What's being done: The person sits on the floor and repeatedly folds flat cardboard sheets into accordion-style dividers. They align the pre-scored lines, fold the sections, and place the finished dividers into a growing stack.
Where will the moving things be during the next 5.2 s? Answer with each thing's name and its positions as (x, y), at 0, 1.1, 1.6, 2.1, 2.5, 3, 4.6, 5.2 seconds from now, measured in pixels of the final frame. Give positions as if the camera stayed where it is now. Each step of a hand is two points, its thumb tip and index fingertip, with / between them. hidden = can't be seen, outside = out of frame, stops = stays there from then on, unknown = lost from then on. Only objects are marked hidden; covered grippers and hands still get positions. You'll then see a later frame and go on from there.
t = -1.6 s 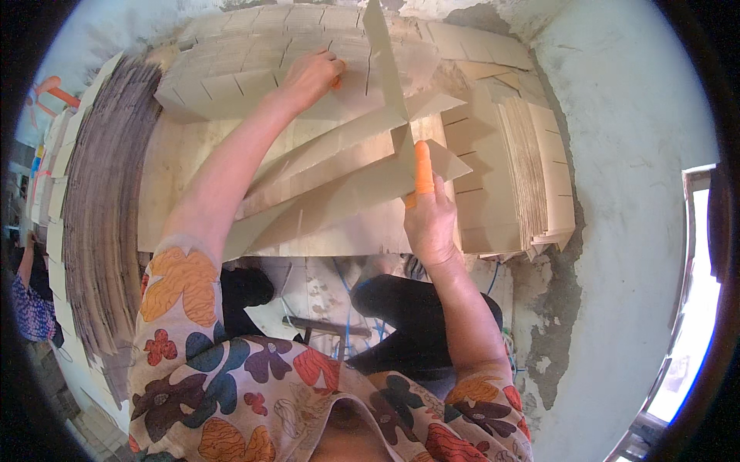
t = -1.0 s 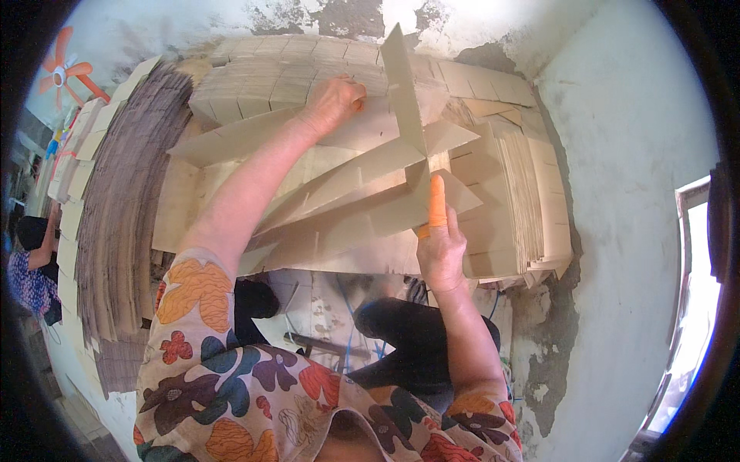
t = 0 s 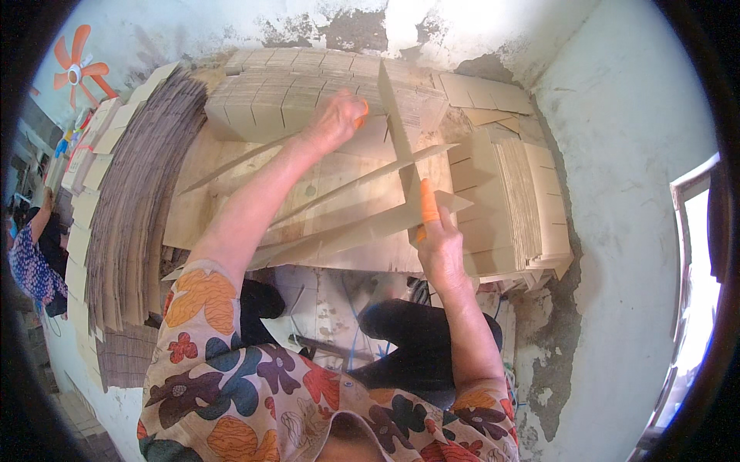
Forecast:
cardboard grid divider: (364, 202) (336, 216) (325, 217) (330, 200) (331, 202) (314, 201) (323, 210) (320, 209)
long slotted cardboard strip: (306, 136) (287, 169) (285, 181) (301, 164) (298, 170) (279, 173) (280, 178) (281, 179)
short slotted cardboard strip: hidden hidden hidden (480, 195) (488, 200) (423, 178) (356, 208) (362, 214)
left hand: (359, 118)/(357, 113) (349, 159)/(343, 154) (279, 249)/(267, 239) (273, 242)/(270, 227) (274, 243)/(270, 226) (309, 237)/(306, 220) (307, 203)/(305, 187) (276, 234)/(268, 216)
right hand: (425, 229)/(427, 184) (446, 236)/(429, 203) (433, 228)/(424, 207) (484, 214)/(506, 194) (509, 210)/(522, 206) (469, 212)/(485, 176) (394, 254)/(389, 221) (503, 223)/(518, 209)

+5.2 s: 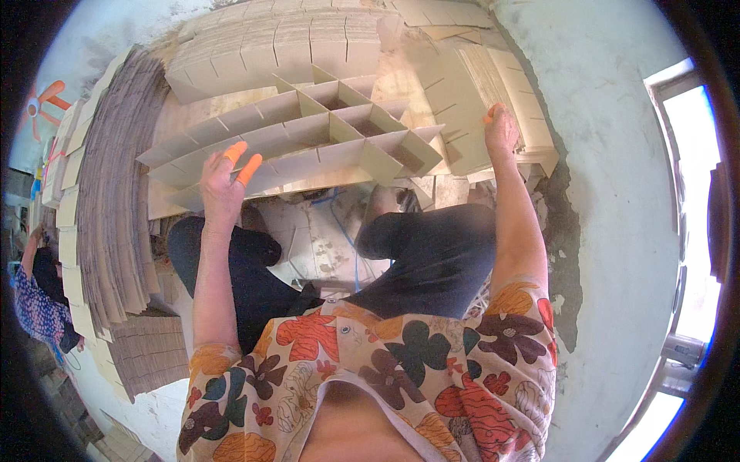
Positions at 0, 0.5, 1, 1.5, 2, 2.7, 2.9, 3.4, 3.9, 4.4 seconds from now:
cardboard grid divider: (301, 135) (301, 135) (301, 135) (269, 142) (277, 140) (289, 139) (289, 139) (244, 149) (248, 149) (267, 147)
long slotted cardboard strip: (254, 117) (254, 117) (254, 117) (229, 124) (234, 121) (241, 120) (241, 120) (209, 130) (200, 135) (219, 129)
short slotted cardboard strip: (335, 122) (335, 122) (335, 122) (344, 119) (349, 117) (336, 118) stops
short slotted cardboard strip: (457, 110) (466, 98) (418, 59) (302, 111) (305, 135) (293, 136) stops
short slotted cardboard strip: hidden hidden hidden (435, 109) (435, 109) (482, 96) (462, 55) (248, 124) (246, 140) (257, 148)
short slotted cardboard strip: hidden hidden hidden hidden hidden hidden hidden (436, 112) (436, 112) (417, 88)
left hand: (254, 161)/(242, 144) (254, 165)/(244, 151) (273, 164)/(263, 150) (282, 166)/(275, 162) (285, 165)/(279, 153) (250, 177)/(236, 159) (248, 176)/(236, 161) (253, 173)/(247, 172) (256, 172)/(252, 168) (221, 218)/(194, 193)
right hand: (480, 123)/(492, 108) (485, 112)/(500, 111) (450, 60)/(459, 37) (329, 111)/(314, 90) (333, 117)/(333, 114) (499, 111)/(514, 104) (474, 73)/(491, 52) (291, 119)/(274, 91) (273, 135)/(265, 126) (407, 77)/(409, 53)

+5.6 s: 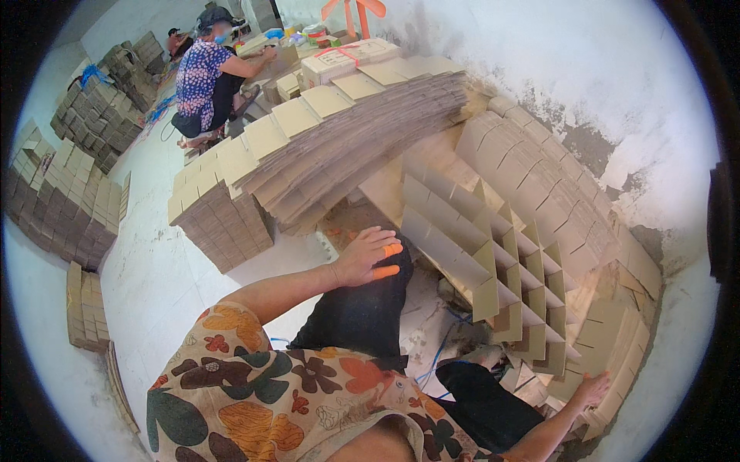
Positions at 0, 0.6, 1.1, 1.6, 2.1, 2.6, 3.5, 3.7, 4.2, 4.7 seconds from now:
short slotted cardboard strip: (595, 346) (602, 339) (604, 347) (605, 350) (563, 262) (481, 225) (459, 231) stops
short slotted cardboard strip: hidden hidden hidden hidden hidden (584, 347) (584, 347) (584, 347) (588, 348) (639, 304)
left hand: (395, 270)/(400, 249) (392, 270)/(397, 250) (391, 266)/(394, 250) (394, 267)/(397, 251) (449, 247)/(457, 227) (443, 248)/(448, 239) (446, 247)/(454, 234) (452, 260)/(470, 231) (439, 232)/(445, 200) (421, 221)/(417, 200)
right hand: (587, 378)/(608, 374) (601, 368)/(610, 375) (614, 371)/(615, 380) (620, 373)/(622, 376) (584, 276)/(604, 249) (502, 236)/(508, 208) (479, 237)/(480, 230) (560, 273)/(571, 262) (580, 380)/(600, 376) (630, 325)/(653, 319)

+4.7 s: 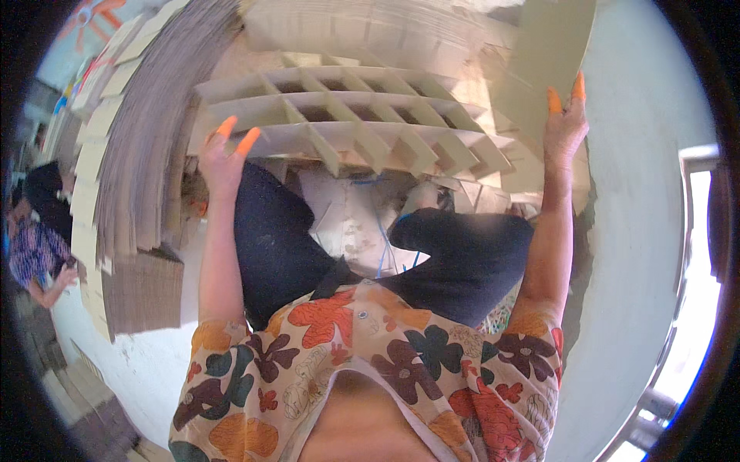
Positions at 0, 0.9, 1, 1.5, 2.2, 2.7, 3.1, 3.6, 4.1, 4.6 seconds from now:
cardboard grid divider: (347, 115) (366, 116) (367, 116) (354, 112) (333, 105) (316, 110) (327, 125) (281, 96) (81, 142) (83, 145)
short slotted cardboard strip: (546, 64) (227, 101) (224, 101) (226, 103) (238, 120) hidden hidden hidden hidden hidden
left hand: (251, 133)/(233, 119) (248, 136)/(246, 131) (248, 136)/(246, 131) (251, 136)/(249, 129) (263, 133)/(252, 118) (284, 122)/(281, 100) (289, 131)/(290, 108) (268, 121)/(269, 105) (114, 128)/(107, 121) (288, 183)/(269, 164)
right hand: (549, 89)/(573, 74) (266, 89)/(258, 58) (264, 90)/(255, 61) (260, 90)/(261, 83) (315, 65)/(331, 35) (357, 143)/(346, 103) (385, 145)/(382, 102) (423, 102)/(426, 75) (509, 128)/(520, 109) (538, 153)/(550, 141)

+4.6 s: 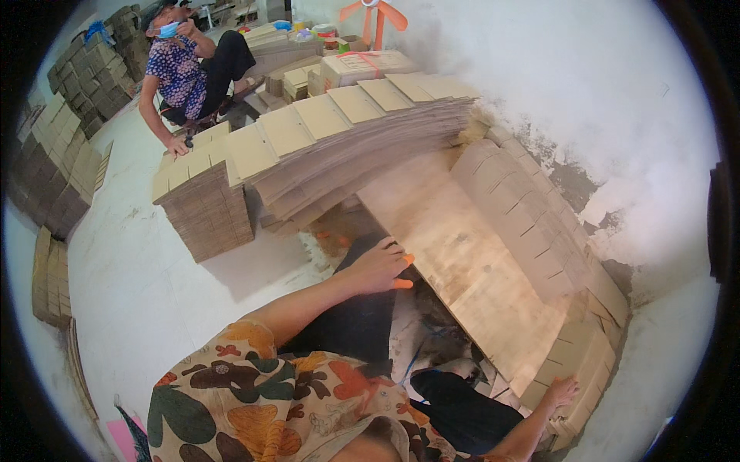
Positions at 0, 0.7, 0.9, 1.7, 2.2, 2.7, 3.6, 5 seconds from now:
short slotted cardboard strip: (561, 364) (557, 360) (557, 362) (571, 358) (545, 287) (520, 270) (608, 305) (603, 278)
long slotted cardboard strip: hidden hidden hidden hidden hidden (535, 225) (534, 223) (551, 303)
left hand: (410, 285)/(408, 261) (405, 281)/(404, 261) (405, 281)/(404, 261) (404, 279)/(404, 262) (465, 280)/(466, 266) (486, 269)/(484, 265) (558, 249)/(564, 245) (556, 249)/(567, 237)
right hand: (558, 382)/(573, 377) (553, 387)/(573, 384) (557, 387)/(574, 385) (576, 378)/(578, 385) (554, 318)/(571, 304) (512, 326)/(543, 301) (599, 319)/(630, 310) (574, 328)/(604, 308)

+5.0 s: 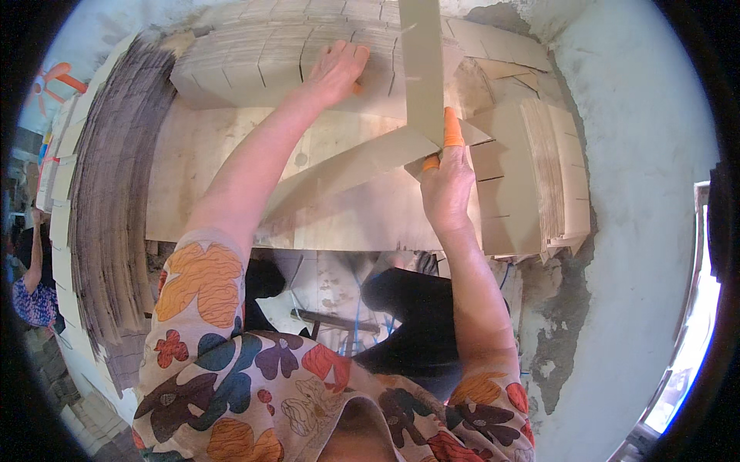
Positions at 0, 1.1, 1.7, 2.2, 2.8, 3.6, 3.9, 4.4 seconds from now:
short slotted cardboard strip: (424, 75) (423, 58) (405, 69) (408, 82) (408, 96) stops
long slotted cardboard strip: (353, 167) (322, 179) (329, 180) (329, 189) (322, 191) (347, 195) (340, 206) (333, 217)
long slotted cardboard strip: (301, 83) (288, 79) (278, 93) (276, 105) (289, 106) (339, 141) (331, 150) (324, 164)
long slotted cardboard strip: hidden hidden (277, 74) (277, 74) (277, 74) (290, 80) (287, 83) (266, 100)
left hand: (359, 76)/(360, 57) (361, 74)/(365, 67) (355, 75)/(356, 70) (348, 80)/(351, 74) (376, 92)/(375, 83) (348, 69)/(356, 49) (341, 62)/(345, 58) (345, 62)/(344, 57)
right hand: (431, 154)/(455, 110) (429, 160)/(452, 110) (427, 163)/(435, 109) (436, 167)/(442, 110) (423, 170)/(425, 119) (427, 191)/(437, 143) (429, 195)/(432, 154) (434, 207)/(434, 173)

